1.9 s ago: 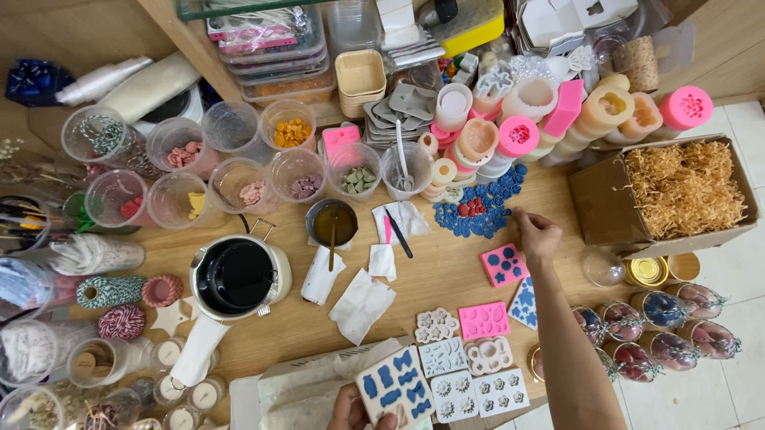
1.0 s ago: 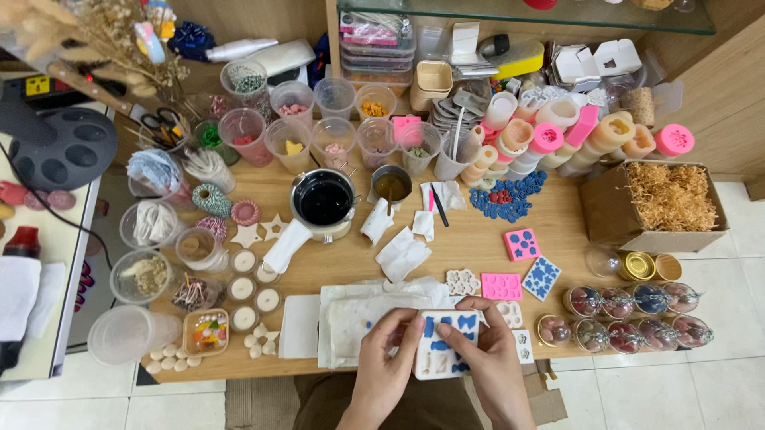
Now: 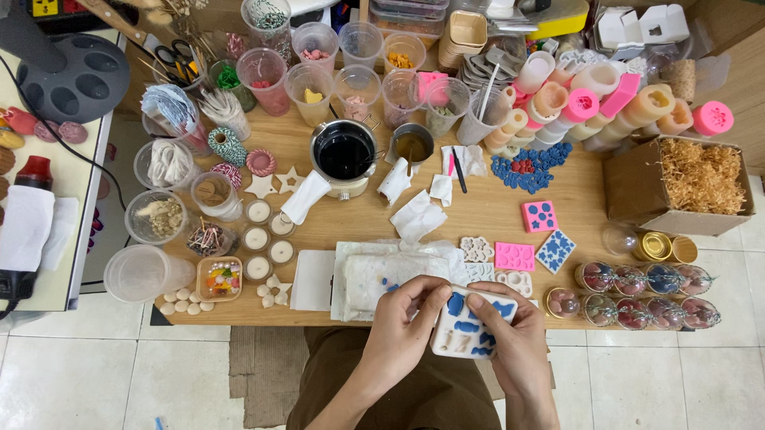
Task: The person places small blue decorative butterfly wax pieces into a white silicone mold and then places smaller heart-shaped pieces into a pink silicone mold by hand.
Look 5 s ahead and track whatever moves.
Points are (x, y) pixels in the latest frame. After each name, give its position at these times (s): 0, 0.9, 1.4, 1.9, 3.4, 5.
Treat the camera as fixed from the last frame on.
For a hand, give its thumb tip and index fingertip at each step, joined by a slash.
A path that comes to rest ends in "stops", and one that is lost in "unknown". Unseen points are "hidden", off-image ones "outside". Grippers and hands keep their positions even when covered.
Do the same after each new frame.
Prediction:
white silicone bow mold: (472, 324) (478, 325) (485, 315) (486, 318) (482, 308) (449, 310)
blue wax bow piece: (455, 303) (462, 305) (471, 292) (472, 294) (467, 290) (572, 231)
blue wax bow piece: hidden hidden (493, 293) (492, 294) (485, 293) (453, 294)
blue wax bow piece: (466, 326) (472, 327) (478, 317) (480, 318) (475, 310) (443, 308)
blue wax bow piece: (482, 351) (488, 352) (492, 347) (494, 349) (489, 334) (451, 334)
left hand: (448, 292)/(452, 294) (451, 290)/(462, 293) (460, 297)/(465, 296) (457, 296)/(465, 300) (456, 293)/(457, 297) (427, 291)/(429, 294)
right hand: (475, 300)/(470, 289) (482, 300)/(477, 290) (492, 296)/(486, 282) (488, 299)/(485, 280) (486, 302)/(498, 262) (582, 242)/(577, 233)

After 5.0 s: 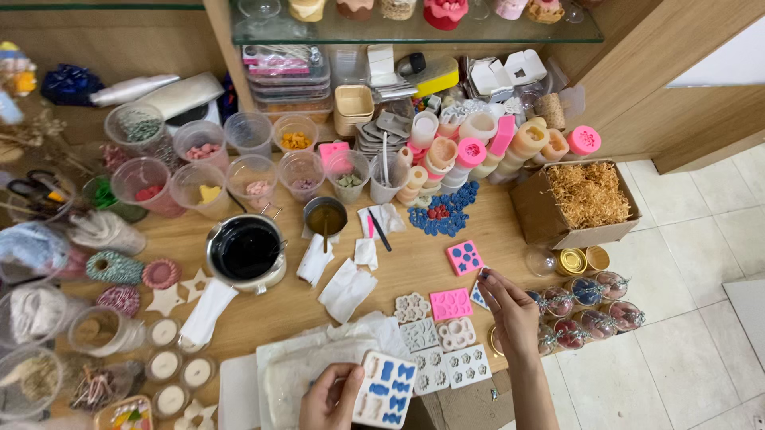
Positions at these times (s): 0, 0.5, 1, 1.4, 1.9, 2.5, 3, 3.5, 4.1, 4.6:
white silicone bow mold: (385, 391) (387, 386) (388, 383) (387, 383) (377, 352) (383, 359) (383, 406) (383, 408) (379, 409) (373, 407)
blue wax bow piece: (484, 274) (480, 214) (469, 211) (468, 213) hidden hidden hidden hidden hidden hidden
blue wax bow piece: (386, 370) hidden hidden hidden (374, 340) (375, 342) (373, 390) (373, 393) (370, 391) (379, 382)
blue wax bow piece: (379, 389) hidden hidden hidden (368, 358) (378, 362) (375, 412) (373, 417) (367, 415) (366, 411)
right hand: (495, 283)/(489, 273) (480, 213)/(486, 209) (478, 212)/(481, 204) (476, 211)/(478, 205) (486, 205)/(488, 201) (401, 355)/(397, 331) (390, 388)/(391, 362) (387, 393)/(390, 359) (374, 412)/(385, 363) (380, 402)/(383, 368)

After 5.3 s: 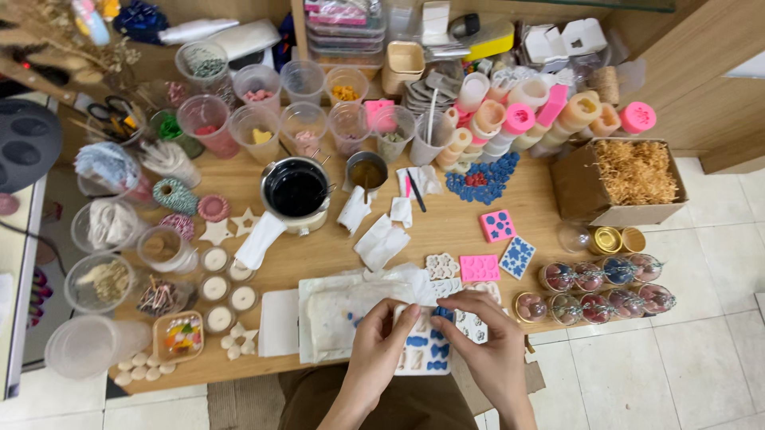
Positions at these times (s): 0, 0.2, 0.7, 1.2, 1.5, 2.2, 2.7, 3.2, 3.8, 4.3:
white silicone bow mold: (423, 342) (418, 338) (389, 331) (406, 329) (403, 328) (403, 287) (409, 296) (414, 305) (415, 306) (407, 309)
blue wax bow piece: (442, 314) (482, 274) (514, 200) (504, 189) (505, 190) hidden hidden hidden hidden hidden
blue wax bow piece: (416, 342) (411, 339) hidden hidden hidden (395, 291) (407, 304) (415, 317) (424, 317) (421, 314)
blue wax bow piece: (438, 364) (431, 361) hidden hidden hidden (422, 298) (433, 280) (443, 291) (441, 289) (429, 290)
left hand: (414, 309)/(416, 321) (408, 308)/(412, 317) (378, 317)/(376, 322) (393, 315)/(391, 322) (390, 314)/(388, 319) (381, 269)/(384, 278) (399, 301)/(399, 297) (401, 310)/(402, 305) (412, 311)/(401, 308) (410, 312)/(398, 308)
right hand: (438, 326)/(444, 303) (485, 285)/(487, 265) (520, 198)/(520, 196) (510, 187)/(510, 185) (511, 188)/(510, 185) (493, 225)/(489, 215) (426, 304)/(422, 287) (432, 312)/(432, 290) (432, 313)/(445, 280) (436, 316)/(436, 289)

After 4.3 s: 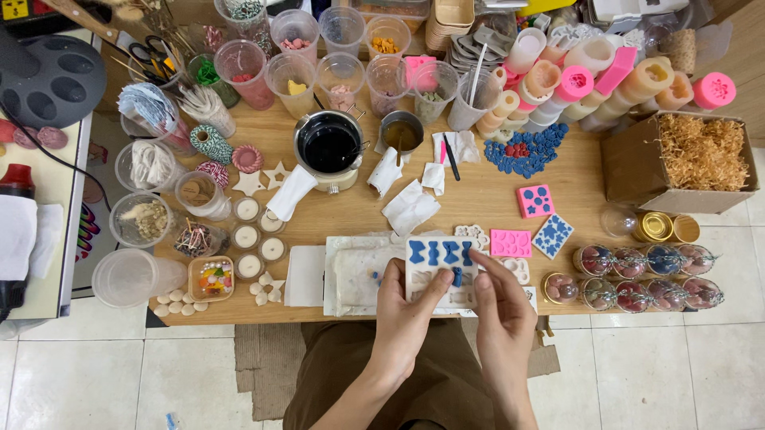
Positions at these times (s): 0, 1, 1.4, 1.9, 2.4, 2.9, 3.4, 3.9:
white silicone bow mold: (442, 271) (432, 260) (451, 263) (454, 272) (459, 270) (459, 261) (443, 254) (441, 254)
blue wax bow piece: (457, 277) (432, 275) (443, 277) (436, 279) (447, 278) (443, 276) (439, 275) hidden
blue wax bow piece: (467, 253) (456, 247) (480, 267) (477, 291) (484, 287) hidden hidden hidden
left hand: (446, 273)/(432, 269) (425, 276)/(421, 256) (433, 290)/(430, 259) (427, 278)/(414, 263) (437, 278)/(411, 267) (442, 287)/(417, 250) (430, 280)/(402, 251) (428, 280)/(397, 250)
right hand: (471, 281)/(474, 253) (465, 270)/(466, 259) (458, 274)/(454, 267) (452, 281)/(451, 273) (467, 276)/(455, 270) (486, 269)/(447, 264) (459, 265)/(432, 242) (446, 266)/(431, 237)

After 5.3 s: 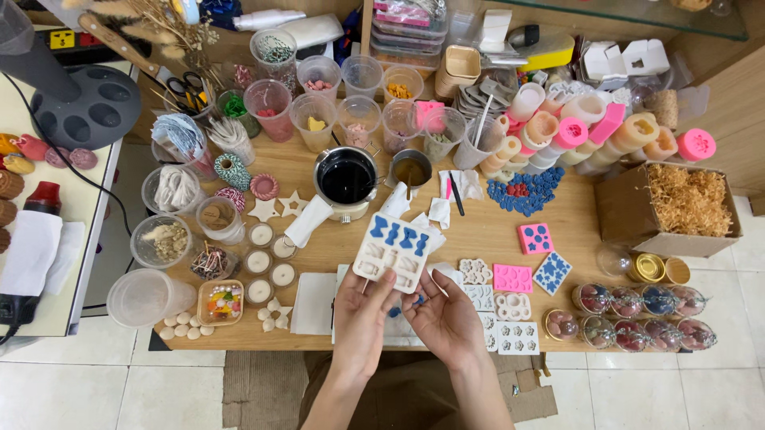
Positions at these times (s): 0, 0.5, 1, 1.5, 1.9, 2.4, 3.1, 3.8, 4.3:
white silicone bow mold: (392, 252) (363, 260) (352, 271) (411, 272) (458, 320) (460, 327) (470, 316) (369, 261) (350, 271)
blue wax bow piece: (420, 301) (431, 217) hidden hidden hidden hidden hidden hidden hidden
blue wax bow piece: (421, 244) (389, 249) (377, 261) (438, 263) (491, 320) (470, 318) (442, 316) (343, 273) (327, 283)
left hand: (389, 275)/(386, 254) (358, 278)/(352, 260) (351, 279)/(339, 266) (413, 292)/(399, 267) (432, 304)/(435, 288) (435, 297)/(440, 298) (437, 299)/(444, 310) (336, 277)/(343, 267) (321, 287)/(330, 279)
right hand: (440, 273)/(419, 266) (445, 202)/(427, 198) (405, 92)/(384, 108) (447, 276)/(435, 257) (468, 310)/(469, 294) (486, 307)/(470, 288) (487, 293)/(471, 277) (389, 318)/(394, 300) (388, 312)/(389, 306)

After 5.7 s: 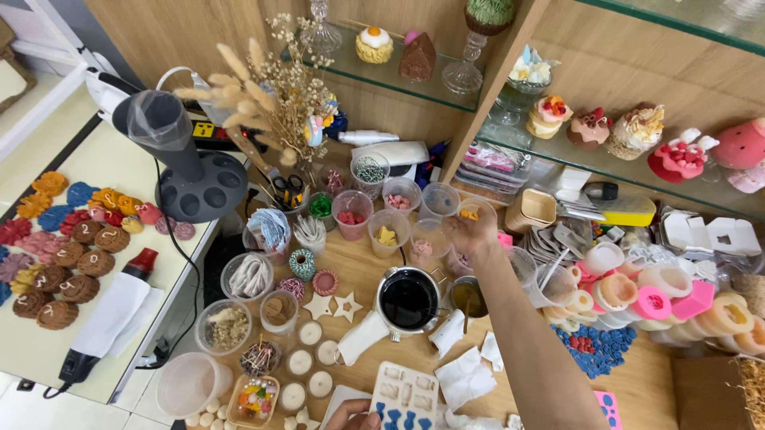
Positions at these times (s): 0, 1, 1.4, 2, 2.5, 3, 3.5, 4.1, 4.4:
white silicone bow mold: (404, 399) outside outside outside outside outside outside outside outside
blue wax bow piece: (380, 411) outside outside outside outside outside outside outside outside
left hand: (377, 411)/(374, 408) outside outside outside outside outside outside outside outside
right hand: (480, 206)/(449, 213) outside outside outside outside outside outside outside outside

